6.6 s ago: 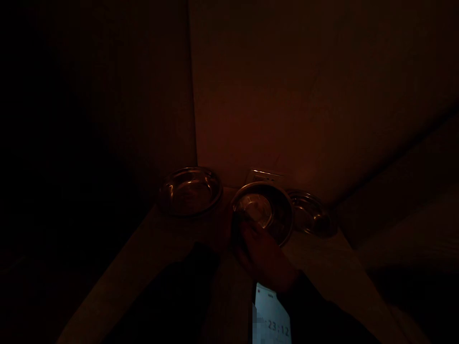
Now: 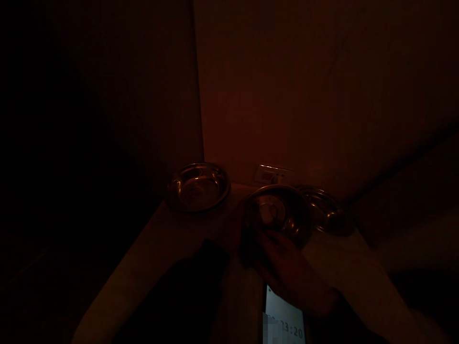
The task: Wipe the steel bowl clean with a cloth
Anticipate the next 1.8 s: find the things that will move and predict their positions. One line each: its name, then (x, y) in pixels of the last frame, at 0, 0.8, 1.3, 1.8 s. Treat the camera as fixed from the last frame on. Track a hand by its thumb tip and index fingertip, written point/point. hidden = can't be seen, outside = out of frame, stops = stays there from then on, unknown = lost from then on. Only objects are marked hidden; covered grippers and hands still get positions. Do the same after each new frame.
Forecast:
dark cloth: (250, 246) (252, 248) (247, 238) (245, 232)
right hand: (259, 259)/(252, 237) (262, 262)/(254, 242) (250, 255)/(246, 235) (246, 249)/(243, 226)

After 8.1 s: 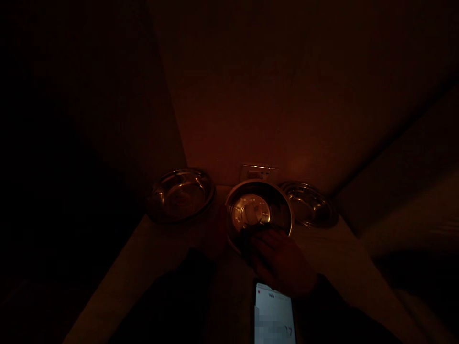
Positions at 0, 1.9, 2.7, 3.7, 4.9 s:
dark cloth: (247, 239) (246, 241) (232, 227) (236, 211) (238, 234)
right hand: (253, 255)/(245, 241) (253, 258)/(244, 245) (232, 237)/(225, 223) (245, 217)/(236, 201) (245, 244)/(234, 237)

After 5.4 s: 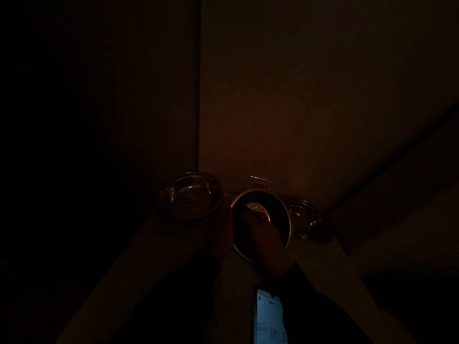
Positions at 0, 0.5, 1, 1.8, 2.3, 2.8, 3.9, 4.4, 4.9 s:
dark cloth: (240, 223) (244, 243) (238, 235) (242, 250) (242, 254) (258, 257) (243, 248) (242, 245) (246, 247)
right hand: (247, 227)/(239, 214) (252, 251)/(242, 243) (238, 246)/(236, 241) (249, 262)/(243, 251) (249, 269)/(239, 249) (264, 273)/(252, 265) (251, 265)/(242, 249) (248, 262)/(241, 243) (254, 261)/(247, 251)

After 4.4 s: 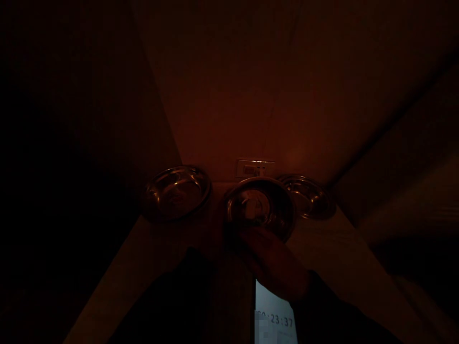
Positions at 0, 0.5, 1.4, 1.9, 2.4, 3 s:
dark cloth: (235, 236) (240, 237) (236, 232) (233, 226) stops
left hand: (226, 201)/(237, 197) (223, 203)/(231, 199) (217, 202)/(228, 199) (216, 201)/(228, 203) (217, 202)/(226, 202) (220, 204)/(230, 202)
right hand: (242, 252)/(234, 234) (249, 250)/(242, 240) (246, 243)/(240, 237) (243, 234)/(235, 226) (241, 234)/(234, 227) (238, 229)/(229, 220)

